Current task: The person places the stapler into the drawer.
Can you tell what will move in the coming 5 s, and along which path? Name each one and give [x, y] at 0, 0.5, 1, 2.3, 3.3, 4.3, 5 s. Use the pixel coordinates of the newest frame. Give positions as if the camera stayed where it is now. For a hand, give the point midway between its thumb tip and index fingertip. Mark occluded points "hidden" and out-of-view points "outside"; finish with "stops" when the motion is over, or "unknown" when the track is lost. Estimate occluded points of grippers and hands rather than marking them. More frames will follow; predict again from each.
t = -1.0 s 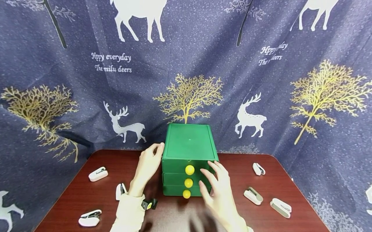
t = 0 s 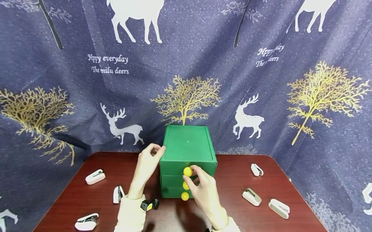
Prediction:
green drawer with yellow knob: [188, 168] [188, 169] [188, 174] [189, 196] [189, 201] stops
right hand: [185, 174] [185, 175] [185, 182] [185, 212] [188, 217] [259, 182] [276, 193]

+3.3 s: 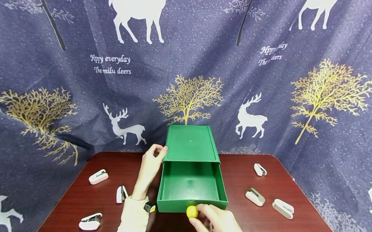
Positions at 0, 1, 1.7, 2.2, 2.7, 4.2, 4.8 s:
white mini stapler: [283, 208] [283, 208] [283, 208] [284, 209] [284, 209] [274, 187] [257, 182]
right hand: [191, 216] [262, 182] [280, 193] [283, 206] [283, 213] [272, 190] [256, 185]

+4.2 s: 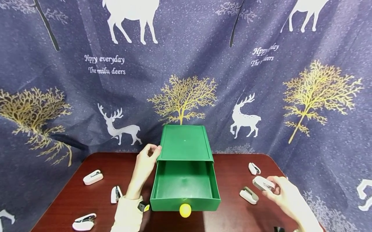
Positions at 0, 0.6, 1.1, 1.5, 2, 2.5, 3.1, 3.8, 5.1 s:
white mini stapler: [264, 184] [247, 178] [239, 178] [227, 175] [217, 172] [200, 172] [185, 179] [174, 184] [171, 187]
right hand: [264, 188] [249, 183] [241, 183] [229, 180] [218, 176] [202, 175] [186, 181] [177, 187] [172, 184]

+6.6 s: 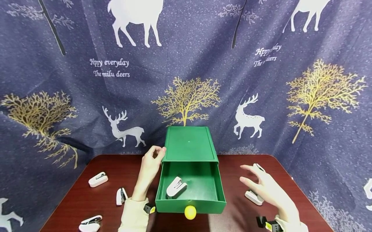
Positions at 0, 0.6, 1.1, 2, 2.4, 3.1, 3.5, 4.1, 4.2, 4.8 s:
gray and white mini stapler: [254, 197] [254, 197] [254, 196] [255, 194] [254, 189] [251, 180] [245, 177] [239, 174] [236, 172] [215, 171]
right hand: [241, 173] [250, 184] [251, 193] [253, 196] [252, 190] [250, 180] [243, 178] [235, 176] [233, 174] [213, 173]

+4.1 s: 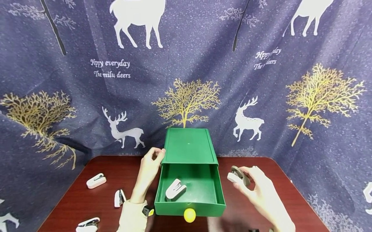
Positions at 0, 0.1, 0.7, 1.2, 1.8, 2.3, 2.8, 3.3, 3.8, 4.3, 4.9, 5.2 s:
gray and white mini stapler: [239, 176] [236, 174] [215, 173] [202, 175] [196, 178] [191, 179] stops
right hand: [235, 178] [233, 177] [213, 175] [199, 178] [195, 183] [191, 183] [189, 183] [194, 179] [210, 172] [241, 164] [257, 163] [262, 163]

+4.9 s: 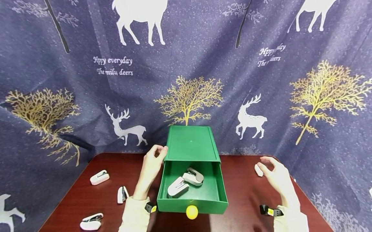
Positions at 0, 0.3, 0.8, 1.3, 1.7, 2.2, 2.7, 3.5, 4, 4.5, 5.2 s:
white mini stapler: [259, 170] [259, 170] [259, 170] [260, 170] [260, 170] [260, 170] [262, 169] [261, 161] [257, 159] [253, 159] [233, 165]
right hand: [260, 161] [265, 162] [265, 163] [261, 169] [262, 174] [262, 173] [263, 173] [261, 165] [259, 163] [256, 161] [235, 166]

